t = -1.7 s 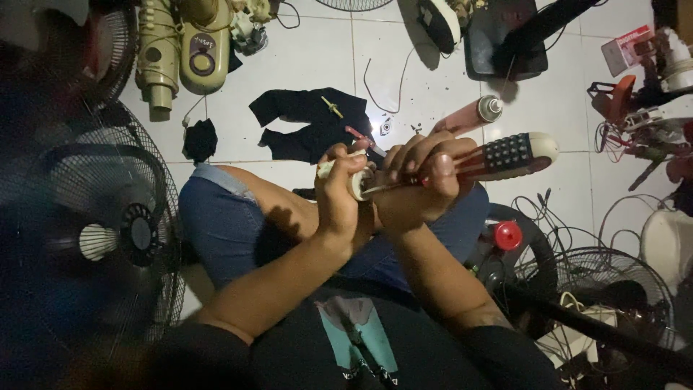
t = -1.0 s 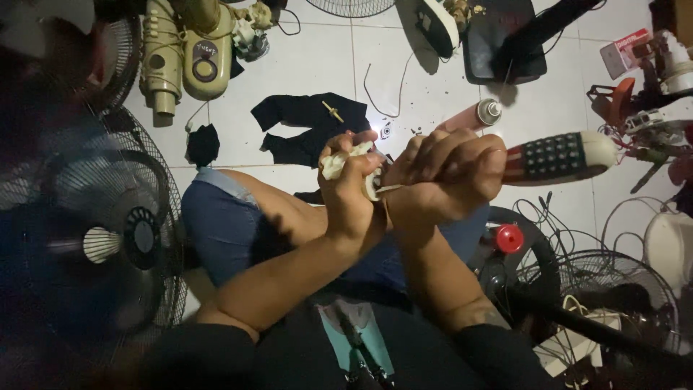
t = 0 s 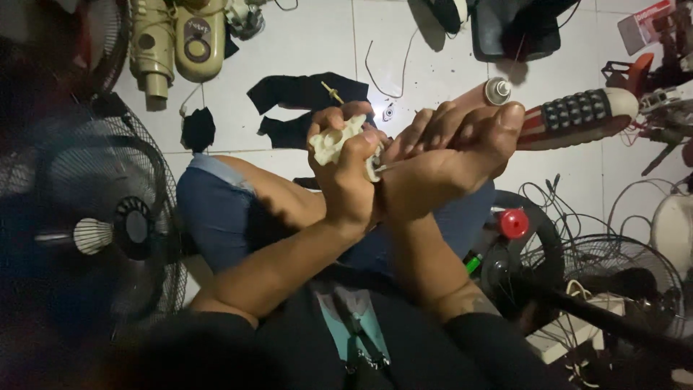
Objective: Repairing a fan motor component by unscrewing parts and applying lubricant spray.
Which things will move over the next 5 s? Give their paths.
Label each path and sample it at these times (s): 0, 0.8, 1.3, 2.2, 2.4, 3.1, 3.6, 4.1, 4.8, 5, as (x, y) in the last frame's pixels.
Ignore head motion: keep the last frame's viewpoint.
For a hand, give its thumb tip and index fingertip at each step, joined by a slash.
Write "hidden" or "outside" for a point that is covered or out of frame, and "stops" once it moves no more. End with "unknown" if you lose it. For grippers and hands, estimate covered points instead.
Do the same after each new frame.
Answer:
American-flag handle screwdriver: hidden (445, 127) (442, 125) (451, 141) (459, 144) (458, 107) (446, 69) (511, 136) (464, 172) (459, 168)
cream plastic fan gearbox: (344, 146) (339, 156) (343, 156) (344, 160) (346, 156) (338, 147) (350, 155) (344, 154) (352, 147) (358, 143)
left hand: (368, 138)/(344, 129) (361, 140)/(336, 141) (360, 138)/(336, 138) (366, 143)/(343, 144) (364, 137)/(341, 141) (359, 129)/(333, 131) (355, 133)/(340, 131) (321, 122)/(338, 133) (312, 128)/(344, 133) (317, 122)/(359, 122)
right hand: (514, 115)/(462, 136) (459, 103)/(427, 134) (458, 101)/(424, 135) (468, 136)/(433, 152) (480, 141)/(438, 146) (483, 101)/(438, 129) (460, 76)/(431, 110) (538, 132)/(490, 130) (451, 161)/(444, 172) (439, 160)/(444, 159)

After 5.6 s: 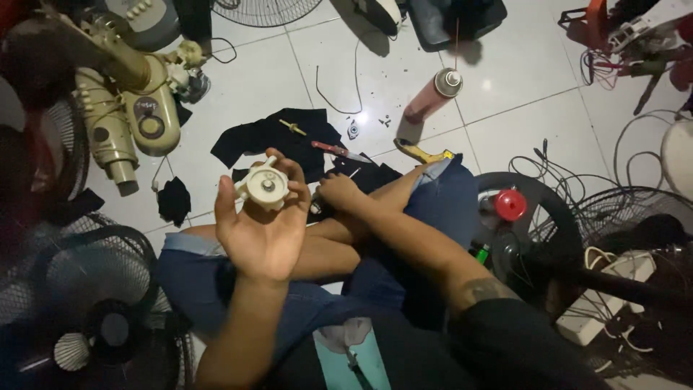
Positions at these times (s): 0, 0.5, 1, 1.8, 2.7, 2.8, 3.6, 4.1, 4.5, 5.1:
American-flag handle screwdriver: (317, 204) (336, 184) (336, 184) hidden hidden hidden hidden hidden hidden hidden
cream plastic fan gearbox: (265, 186) (276, 185) (277, 184) (284, 190) (289, 190) (289, 189) (293, 188) (292, 187) (292, 188) (297, 185)
pink lubricant spray can with red straw: (432, 95) (428, 96) (438, 90) (388, 279) (381, 279) (381, 280) (386, 275) (391, 267) (407, 251) (426, 100)
left hand: (223, 178)/(256, 170) (246, 173)/(262, 170) (238, 176)/(274, 157) (246, 175)/(278, 165) (252, 174)/(274, 177) (252, 174)/(273, 175) (256, 172)/(277, 173) (256, 172)/(279, 174) (256, 170)/(280, 173) (262, 171)/(295, 166)
right hand: (323, 194)/(322, 192) (428, 79)/(478, 57) (440, 82)/(489, 60) (391, 255)/(414, 228) (375, 272)/(399, 229) (379, 280)/(399, 229) (377, 277)/(401, 227) (386, 277)/(404, 225) (408, 279)/(424, 212) (424, 78)/(472, 47)

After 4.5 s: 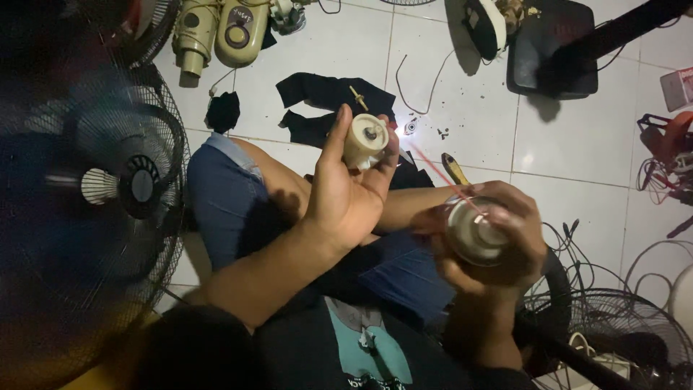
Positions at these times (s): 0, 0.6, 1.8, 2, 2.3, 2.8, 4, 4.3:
cream plastic fan gearbox: (365, 141) (367, 142) (376, 138) (376, 143) (367, 151) (356, 159) (382, 208) (380, 232)
pink lubricant spray can with red straw: (473, 231) (510, 124) (505, 141) stops
left hand: (344, 109)/(360, 123) (344, 114)/(373, 124) (353, 110)/(381, 117) (353, 114)/(383, 122) (349, 116)/(379, 124) (340, 124)/(368, 137) (374, 224)/(393, 194) (371, 268)/(410, 202)
right hand: (436, 268)/(487, 211) (513, 105)/(575, 96) (512, 128)/(540, 127) (531, 130)/(565, 134) (422, 154)/(430, 145) (398, 149)/(402, 140) (374, 223)/(367, 182) (378, 242)/(360, 208)

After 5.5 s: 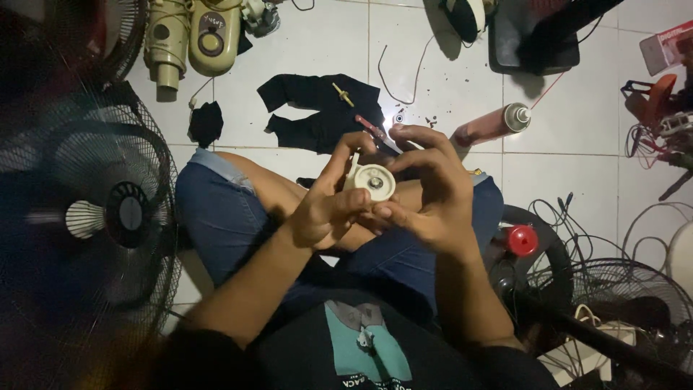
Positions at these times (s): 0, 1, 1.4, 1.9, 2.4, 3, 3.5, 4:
cream plastic fan gearbox: (372, 184) (367, 194) (368, 196) (369, 198) (369, 198) (376, 201) (374, 202) (369, 192)
left hand: (364, 197)/(370, 154) (379, 226)/(378, 167) (356, 213)/(364, 171) (359, 207)/(374, 176) (363, 198)/(377, 177) (372, 222)/(389, 173) (364, 220)/(387, 177) (367, 215)/(387, 173)
right hand: (375, 208)/(393, 166) (367, 222)/(388, 177) (374, 224)/(395, 185) (372, 225)/(399, 190) (374, 222)/(387, 206) (393, 222)/(400, 205) (394, 224)/(395, 206) (396, 210)/(391, 197)

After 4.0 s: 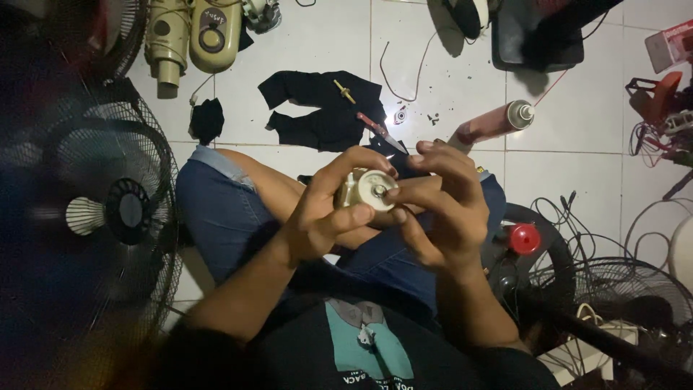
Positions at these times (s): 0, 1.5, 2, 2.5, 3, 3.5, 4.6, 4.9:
American-flag handle screwdriver: hidden (510, 136) (509, 76) (498, 101) (475, 115) (473, 129) (470, 116) (467, 112)
cream plastic fan gearbox: (370, 191) (352, 120) (368, 161) (370, 182) (371, 191) (374, 199) (381, 191) (384, 190)
left hand: (368, 214)/(388, 171) (337, 125)/(377, 108) (374, 182)/(397, 155) (376, 205)/(393, 181) (394, 218)/(393, 186) (393, 226)/(388, 204) (389, 215)/(384, 193) (390, 212)/(370, 191)
right hand: (397, 209)/(393, 196) (506, 138)/(503, 132) (530, 49)/(482, 80) (472, 93)/(456, 111) (452, 103)/(448, 127) (455, 117)/(454, 146) (460, 97)/(450, 128) (453, 95)/(451, 133)

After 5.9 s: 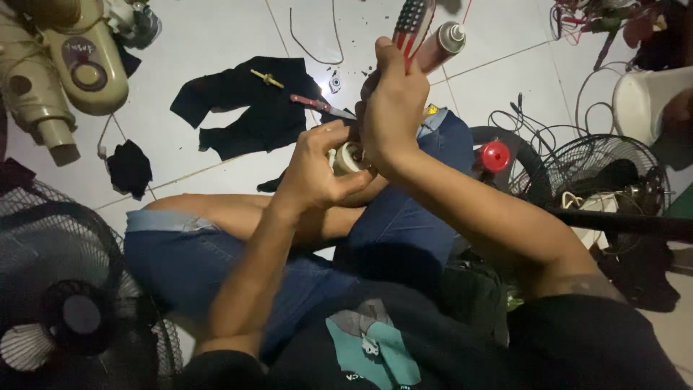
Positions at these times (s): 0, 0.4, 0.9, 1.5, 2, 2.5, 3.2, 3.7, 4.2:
American-flag handle screwdriver: (398, 58) (395, 63) (389, 65) (395, 66) (393, 77) (402, 87) (433, 68) (440, 64) (399, 46)
cream plastic fan gearbox: (348, 159) (347, 158) (345, 157) (359, 161) (364, 174) (361, 181) (352, 186) (346, 178) (322, 154)
left hand: (369, 171)/(349, 162) (367, 168)/(340, 161) (364, 169)/(339, 159) (389, 167)/(351, 170) (397, 185)/(362, 184) (391, 198)/(373, 187) (375, 215)/(364, 196) (369, 201)/(356, 185) (347, 171)/(342, 152)
right hand: (384, 44)/(391, 80) (383, 48)/(390, 79) (379, 51)/(385, 76) (395, 44)/(396, 73) (393, 49)/(398, 76) (403, 52)/(414, 91) (450, 32)/(410, 42) (428, 50)/(433, 41) (378, 30)/(376, 25)

